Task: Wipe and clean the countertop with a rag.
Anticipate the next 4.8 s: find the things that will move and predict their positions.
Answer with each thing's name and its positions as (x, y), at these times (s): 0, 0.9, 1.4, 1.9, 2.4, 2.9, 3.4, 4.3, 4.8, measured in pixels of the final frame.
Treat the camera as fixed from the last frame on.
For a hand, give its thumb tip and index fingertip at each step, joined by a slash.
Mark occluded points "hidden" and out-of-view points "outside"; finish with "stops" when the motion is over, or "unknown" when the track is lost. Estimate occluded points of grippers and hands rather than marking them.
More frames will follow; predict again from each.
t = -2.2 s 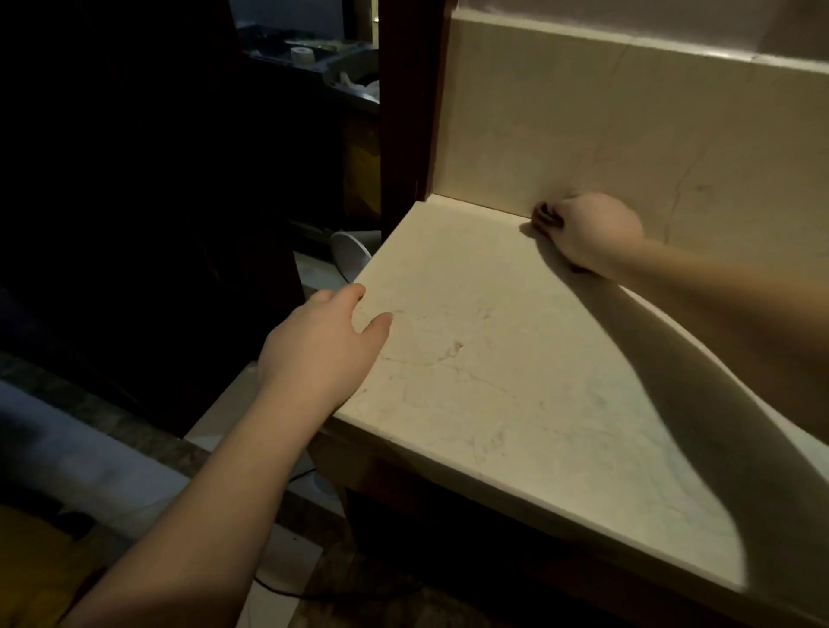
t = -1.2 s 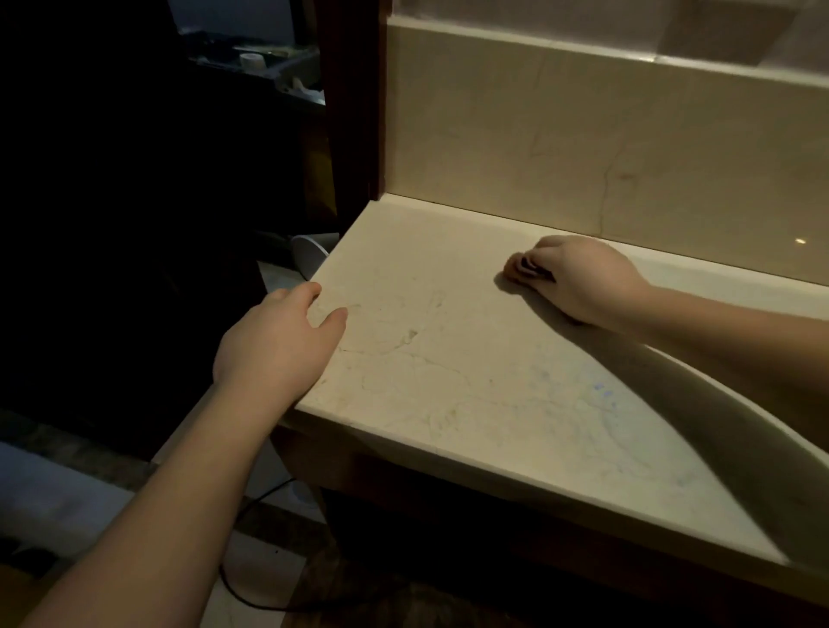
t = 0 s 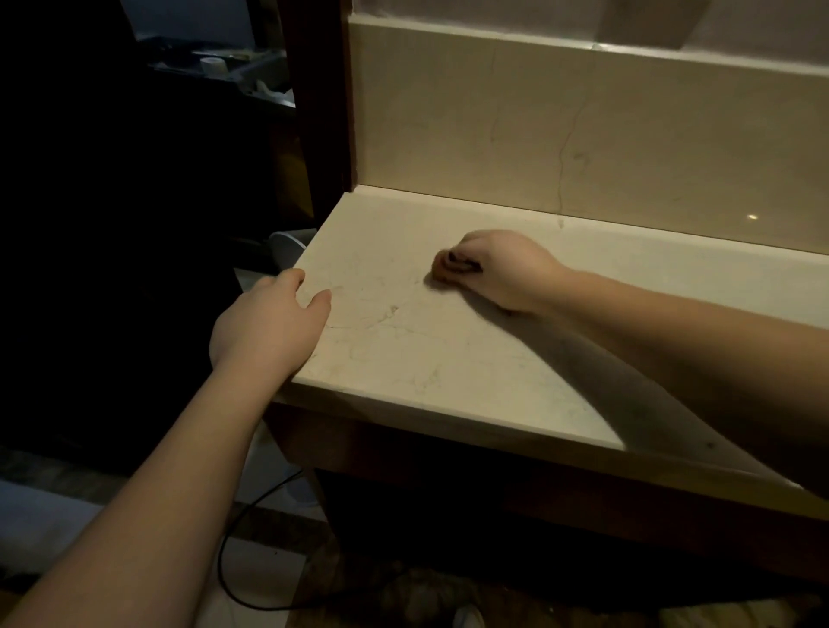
brown folded rag: (451, 264) (469, 276) (501, 272) (538, 272) (540, 268) (521, 299) (532, 339) (576, 322) (597, 354)
left hand: (321, 282)/(292, 257) (320, 285)/(292, 264) (321, 286)/(290, 263) (455, 294)/(440, 277) (465, 300)/(454, 287) stops
right hand: (437, 274)/(463, 272) (458, 278)/(484, 281) (487, 277)/(516, 280) (524, 279)/(553, 279) (522, 278)/(561, 275) (510, 308)/(529, 300) (529, 345)/(533, 335) (566, 334)/(586, 324) (596, 365)/(595, 348)

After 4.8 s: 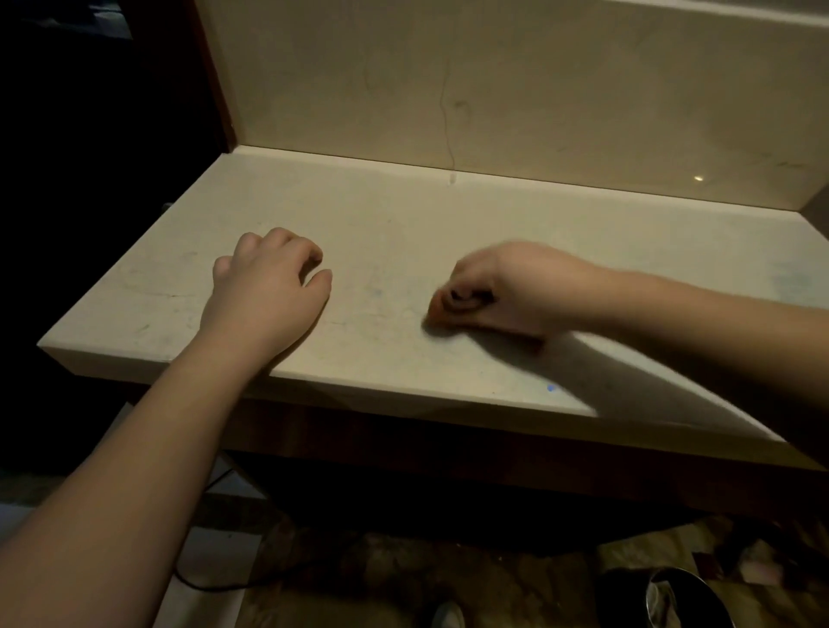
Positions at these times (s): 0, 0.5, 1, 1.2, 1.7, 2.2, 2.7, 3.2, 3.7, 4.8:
brown folded rag: (449, 306) (447, 302) (443, 258) (452, 212) (438, 168) (470, 165) (477, 185) (484, 241) (518, 276) (539, 234)
left hand: (324, 261)/(317, 248) (325, 261)/(318, 248) (396, 269)/(385, 252) stops
right hand: (439, 316)/(456, 301) (439, 311)/(457, 301) (439, 263)/(455, 259) (442, 220)/(467, 226) (421, 173)/(455, 185) (484, 174)/(487, 179) (468, 193)/(499, 198) (483, 247)/(497, 247) (524, 285)/(517, 279) (528, 244)/(557, 245)

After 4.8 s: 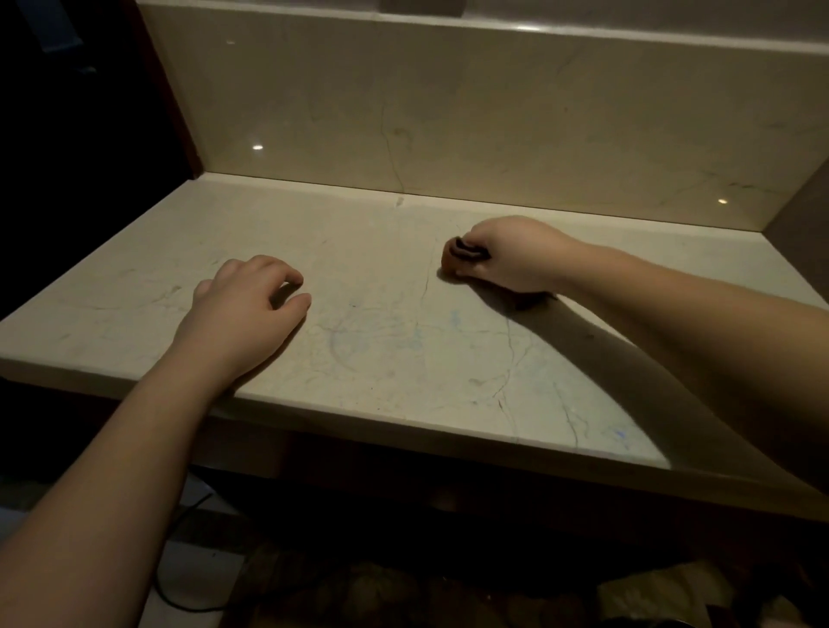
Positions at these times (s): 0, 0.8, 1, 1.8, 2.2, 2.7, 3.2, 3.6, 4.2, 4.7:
brown folded rag: (460, 254) (463, 364) (393, 309) (404, 403) (410, 391) (436, 393) (450, 385) (508, 300) (488, 276) (476, 229)
left hand: (307, 284)/(300, 269) (305, 287)/(304, 273) (302, 287)/(302, 275) (299, 290)/(302, 275) (298, 288)/(301, 274) (299, 288)/(301, 276) (298, 291)/(299, 281) (341, 295)/(339, 282) (436, 325)/(425, 303) (436, 325)/(424, 304)
right hand: (450, 263)/(479, 265) (448, 379)/(455, 370) (378, 321)/(404, 325) (393, 414)/(394, 405) (386, 405)/(417, 393) (416, 399)/(442, 398) (431, 391)/(469, 401) (494, 304)/(517, 314) (486, 283)/(501, 286) (476, 233)/(492, 243)

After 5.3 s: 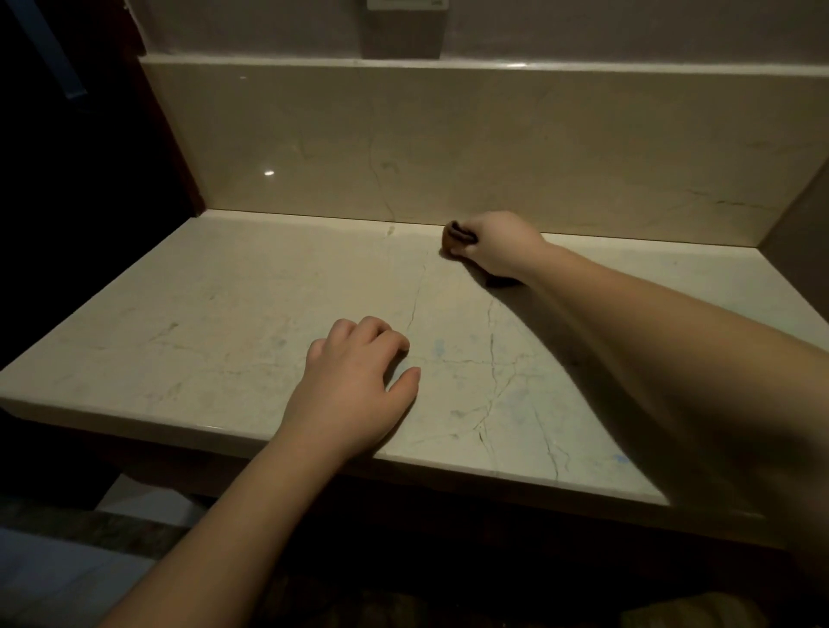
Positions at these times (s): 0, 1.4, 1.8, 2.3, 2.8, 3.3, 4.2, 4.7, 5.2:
brown folded rag: (456, 237) (566, 232) (543, 287) (533, 337) (518, 397) (530, 393) (594, 381) (620, 379) (576, 405)
right hand: (446, 247)/(462, 249) (554, 242)/(576, 248) (536, 296)/(570, 302) (534, 344)/(543, 344) (521, 410)/(516, 400) (534, 407)/(530, 400) (590, 392)/(607, 397) (608, 393)/(633, 399) (574, 419)/(583, 419)

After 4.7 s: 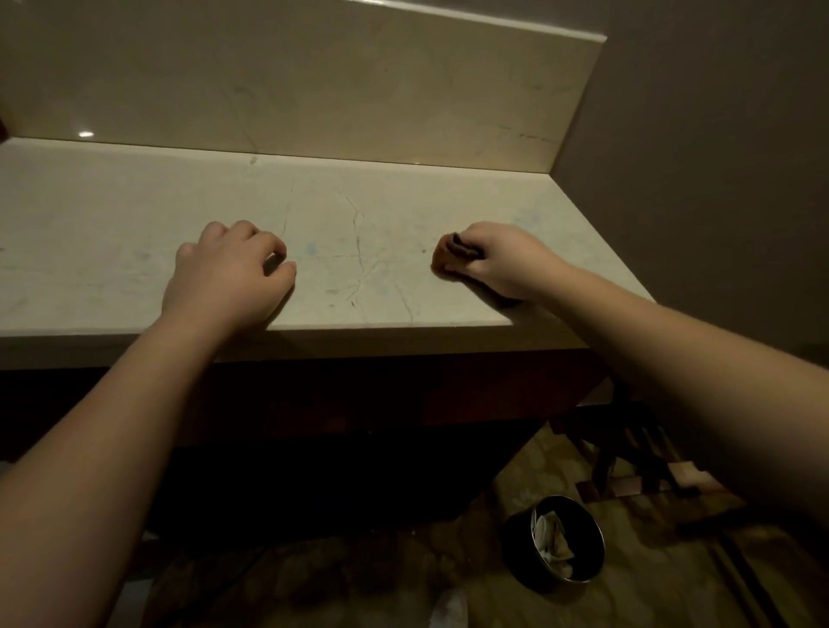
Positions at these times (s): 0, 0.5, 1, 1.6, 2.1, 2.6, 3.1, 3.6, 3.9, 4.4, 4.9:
brown folded rag: (452, 251) (423, 273) (391, 262) (435, 294) (489, 291) (479, 276) (451, 213) (433, 165) (483, 161) (458, 162) (503, 182)
left hand: (290, 252)/(279, 242) (288, 251)/(278, 243) (290, 251)/(276, 242) (290, 251)/(277, 246) (417, 247)/(407, 237) (441, 264)/(429, 261) (441, 264)/(431, 263) (441, 265)/(428, 268) stops
right hand: (445, 262)/(463, 266) (422, 282)/(429, 283) (390, 269)/(397, 273) (437, 299)/(440, 299) (489, 297)/(488, 297) (480, 279)/(477, 278) (454, 217)/(457, 222) (432, 170)/(440, 175) (480, 167)/(488, 169) (458, 170)/(464, 174) (498, 189)/(509, 195)

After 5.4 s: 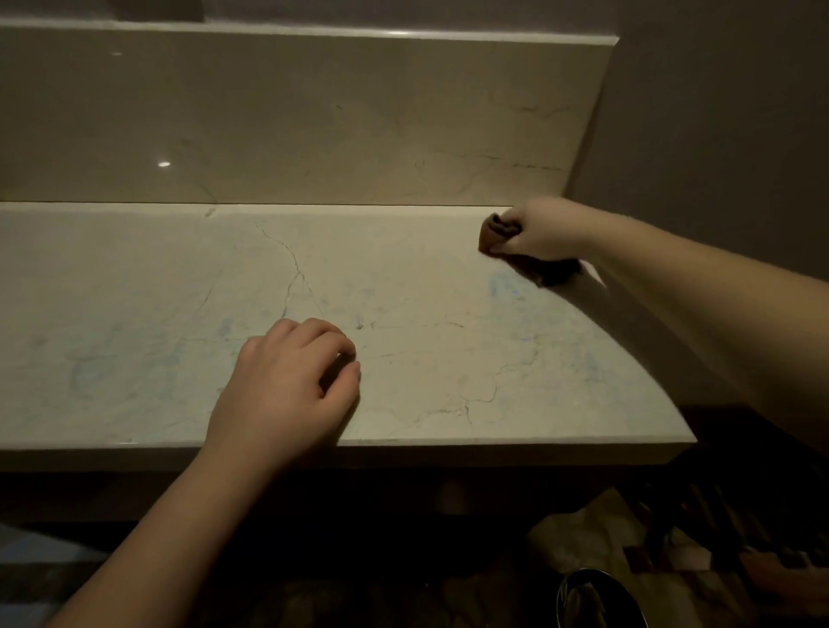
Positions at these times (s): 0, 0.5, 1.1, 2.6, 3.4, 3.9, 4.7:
brown folded rag: (499, 233) (515, 242) (510, 275) (597, 329) (546, 358) (588, 357) (573, 366)
left hand: (356, 362)/(353, 360) (357, 361)/(353, 358) (362, 359)/(354, 351) (363, 361)/(360, 341) (360, 362)/(361, 343) (360, 360)/(361, 345) (484, 352)/(467, 347)
right hand: (488, 248)/(500, 245) (508, 258)/(525, 258) (513, 284)/(517, 287) (579, 336)/(584, 331) (533, 367)/(541, 366) (579, 367)/(588, 367) (571, 372)/(569, 369)

